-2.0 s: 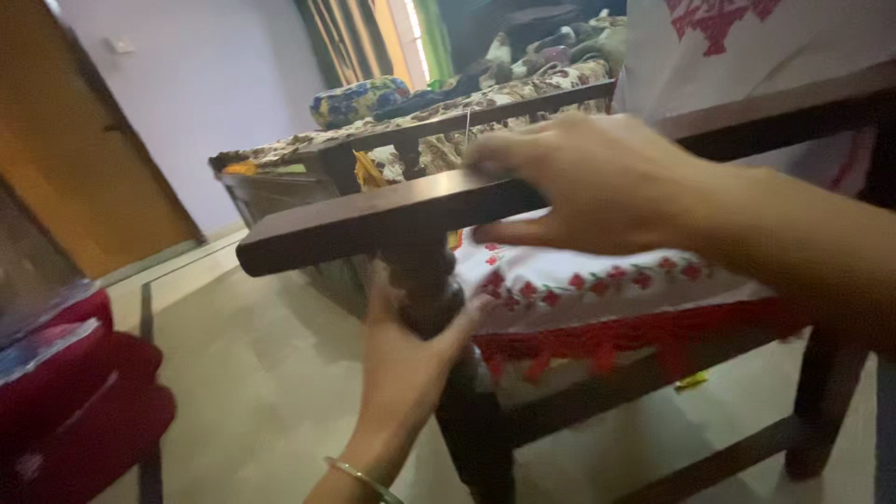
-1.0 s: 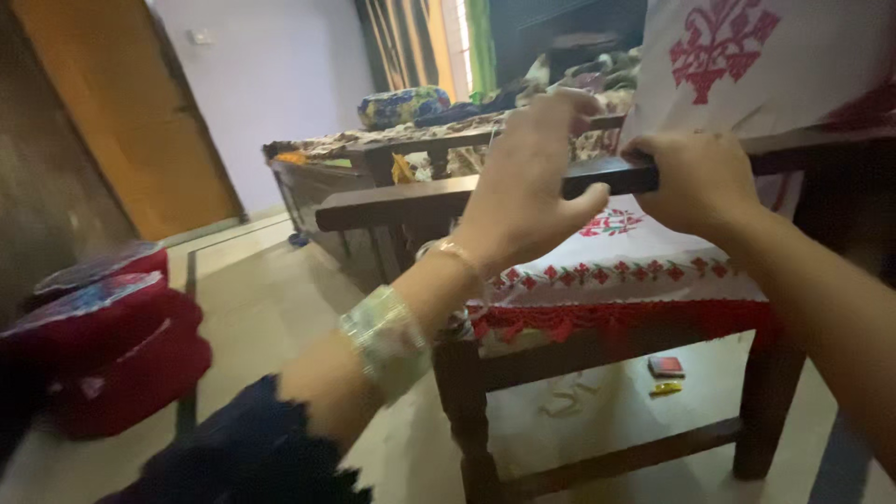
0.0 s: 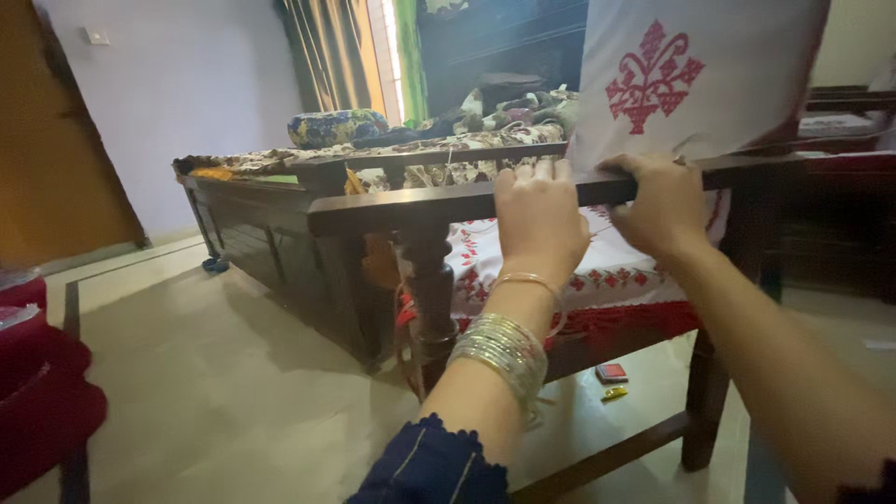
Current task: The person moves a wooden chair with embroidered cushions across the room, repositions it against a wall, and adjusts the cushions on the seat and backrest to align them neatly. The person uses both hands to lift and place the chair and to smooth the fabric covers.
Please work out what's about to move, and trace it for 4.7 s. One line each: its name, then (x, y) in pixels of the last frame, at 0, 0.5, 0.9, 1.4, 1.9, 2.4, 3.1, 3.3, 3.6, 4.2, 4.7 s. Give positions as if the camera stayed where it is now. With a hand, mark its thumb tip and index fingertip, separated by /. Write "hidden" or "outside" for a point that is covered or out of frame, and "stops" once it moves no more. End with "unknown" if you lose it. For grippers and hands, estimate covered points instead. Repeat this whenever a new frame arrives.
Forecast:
wooden armchair with embroidered covers: (602, 252) (556, 249) (550, 247) (506, 263) (480, 271) (489, 279) (487, 280) (489, 280) (491, 279) (481, 277) (511, 275)
thin white cord: hidden hidden hidden (618, 151) (618, 151) (618, 151) (618, 151) (618, 151) (633, 140) (643, 127) (818, 68)
left hand: (570, 207)/(561, 179) (519, 196)/(513, 172) (516, 191)/(519, 173) (447, 223)/(446, 191) (417, 239)/(407, 204) (490, 239)/(474, 183) (570, 231)/(552, 199) (569, 229)/(554, 199) (568, 228)/(554, 200) (572, 234)/(553, 202) (575, 237)/(555, 205)
right hand: (611, 202)/(604, 169) (566, 211)/(560, 163) (566, 197)/(563, 164) (499, 221)/(500, 187) (463, 233)/(466, 200) (504, 239)/(490, 187) (630, 226)/(612, 190) (637, 227)/(617, 187) (633, 233)/(622, 181) (629, 226)/(615, 183) (743, 236)/(740, 199)

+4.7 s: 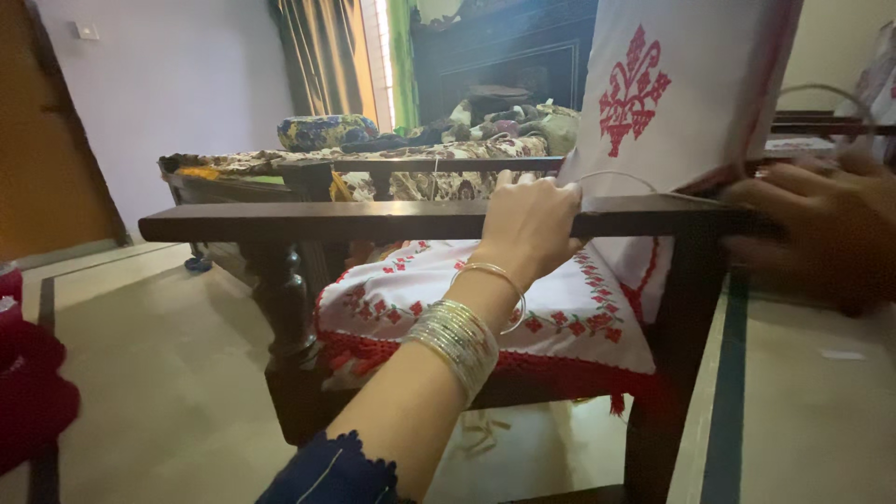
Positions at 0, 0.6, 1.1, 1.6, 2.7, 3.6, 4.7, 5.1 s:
wooden armchair with embroidered covers: (518, 280) (538, 285) (544, 285) (543, 290) (538, 292) (536, 293) (504, 304) (501, 302)
thin white cord: (819, 90) (815, 313) (838, 316) (863, 344) (852, 445) stops
left hand: (582, 246)/(563, 214) (584, 239)/(564, 214) (586, 237)/(564, 214) (586, 244)/(570, 213) (583, 243)/(566, 217) (576, 238)/(558, 214) (536, 263)/(523, 222) (494, 268)/(486, 221)
right hand: (748, 251)/(746, 215) (712, 154)/(775, 131) (696, 166)/(772, 145) (807, 220)/(814, 224) (694, 163)/(708, 176) (683, 174)/(687, 186) (648, 188)/(648, 190) (617, 191)/(614, 197)

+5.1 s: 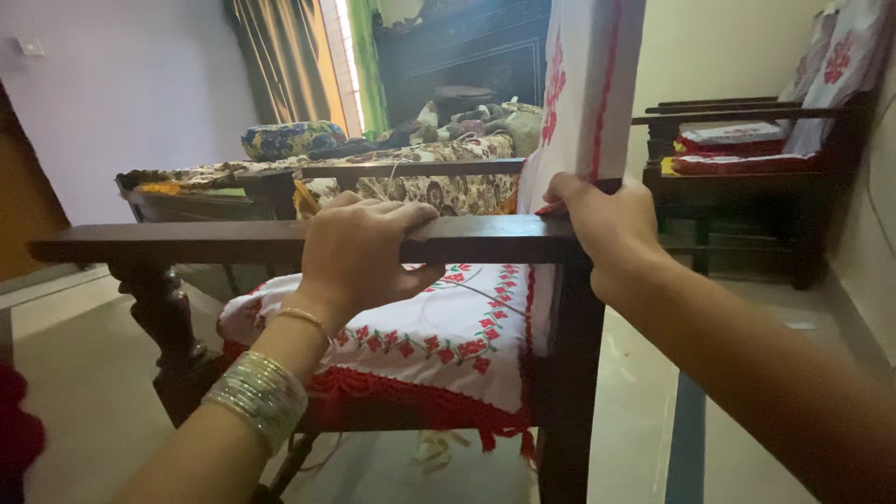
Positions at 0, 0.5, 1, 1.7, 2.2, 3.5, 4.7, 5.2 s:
wooden armchair with embroidered covers: (448, 301) (451, 299) (448, 310) (335, 321) (285, 306) (298, 282) (284, 287) (233, 288)
left hand: (439, 267)/(429, 222) (443, 267)/(439, 220) (566, 287)/(552, 187) (400, 344)/(414, 211) (338, 341)/(341, 240) (401, 293)/(394, 242) (315, 290)/(317, 233) (156, 321)/(182, 240)
right hand: (553, 187)/(554, 192) (562, 185)/(571, 185) (566, 186)/(575, 187) (384, 238)/(422, 217) (323, 263)/(367, 243) (393, 227)/(414, 218) (307, 217)/(365, 212) (155, 254)/(242, 227)

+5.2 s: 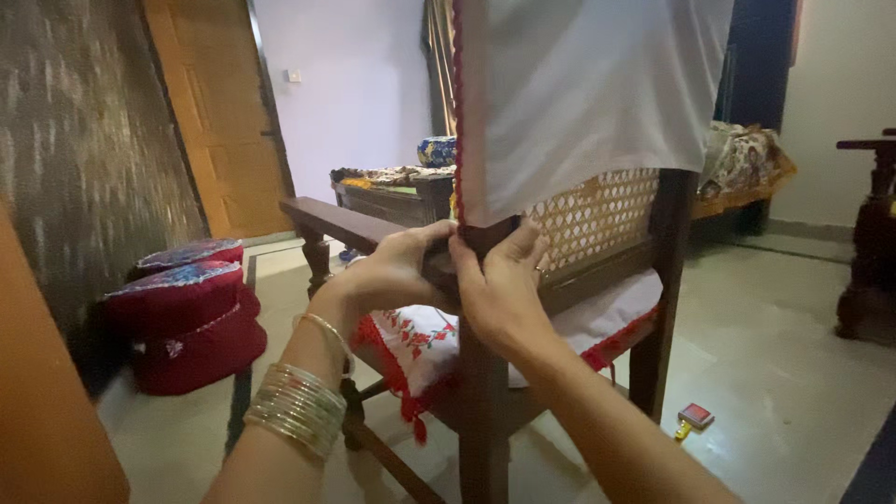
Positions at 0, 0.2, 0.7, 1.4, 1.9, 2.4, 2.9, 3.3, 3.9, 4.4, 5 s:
wooden armchair with embroidered covers: (518, 287) (519, 290) (533, 284) (551, 274) (515, 264) (488, 250) (503, 251) (506, 240) (512, 236) (509, 244) (497, 250)
left hand: (459, 309)/(478, 234) (464, 314)/(494, 234) (549, 142)/(454, 47) (541, 183)/(493, 80) (442, 180)/(375, 96) (377, 177)/(301, 102) (394, 211)/(323, 140) (432, 102)/outside (443, 103)/(361, 12) (414, 106)/(342, 24) (379, 105)/(315, 30)
right hand: (458, 244)/(522, 226) (466, 250)/(524, 230) (467, 265)/(519, 228) (469, 304)/(523, 241) (389, 311)/(439, 244) (342, 299)/(375, 238) (469, 331)/(451, 262) (530, 138)/(533, 36) (621, 126)/outside (620, 113)/(637, 28) (609, 119)/(630, 14)

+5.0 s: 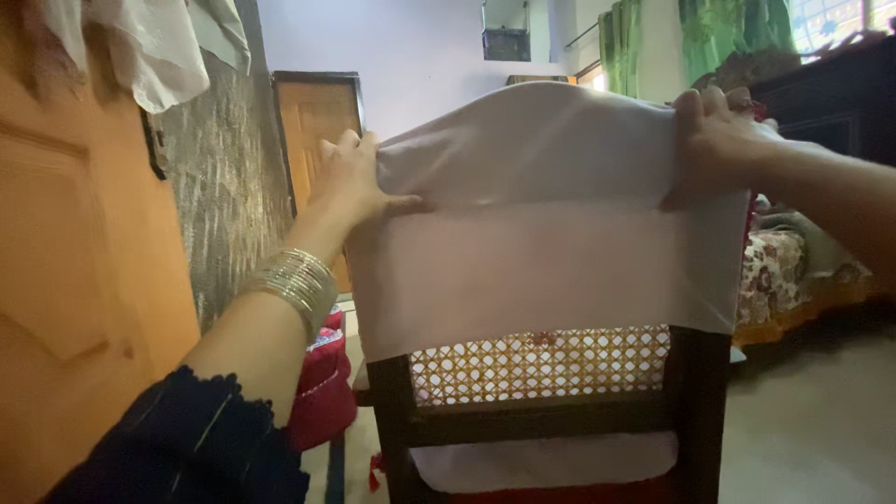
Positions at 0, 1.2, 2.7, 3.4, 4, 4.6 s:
wooden armchair with embroidered covers: (539, 350) (548, 364) (539, 339) (473, 343) (443, 328) (452, 322)
left hand: (423, 214)/(373, 154) (449, 204)/(373, 125) (438, 103)/(374, 109) (289, 118)/(267, 139) (236, 99)/(229, 115) (252, 101)/(247, 116)
right hand: (666, 211)/(684, 106) (671, 212)/(701, 103) (653, 195)/(677, 96) (588, 185)/(613, 86) (562, 159)/(583, 61) (562, 161)/(585, 64)

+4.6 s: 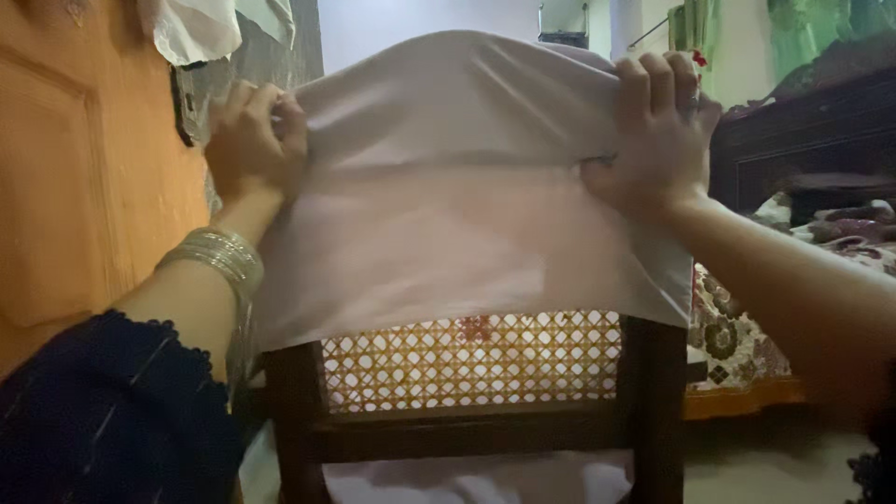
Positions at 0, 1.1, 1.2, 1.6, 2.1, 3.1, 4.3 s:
wooden armchair with embroidered covers: (473, 329) (533, 313) (532, 310) (516, 297) (456, 292) (460, 271) (485, 252)
left hand: (284, 102)/(280, 117) (416, 118)/(398, 122) (417, 118)/(398, 120) (378, 103)/(369, 109) (306, 123)/(291, 130) (322, 106)/(306, 104) (351, 172)/(303, 112)
right hand: (596, 165)/(625, 63) (638, 178)/(674, 108) (637, 180)/(675, 106) (618, 172)/(658, 98) (557, 189)/(589, 105) (565, 181)/(595, 102) (604, 154)/(623, 83)

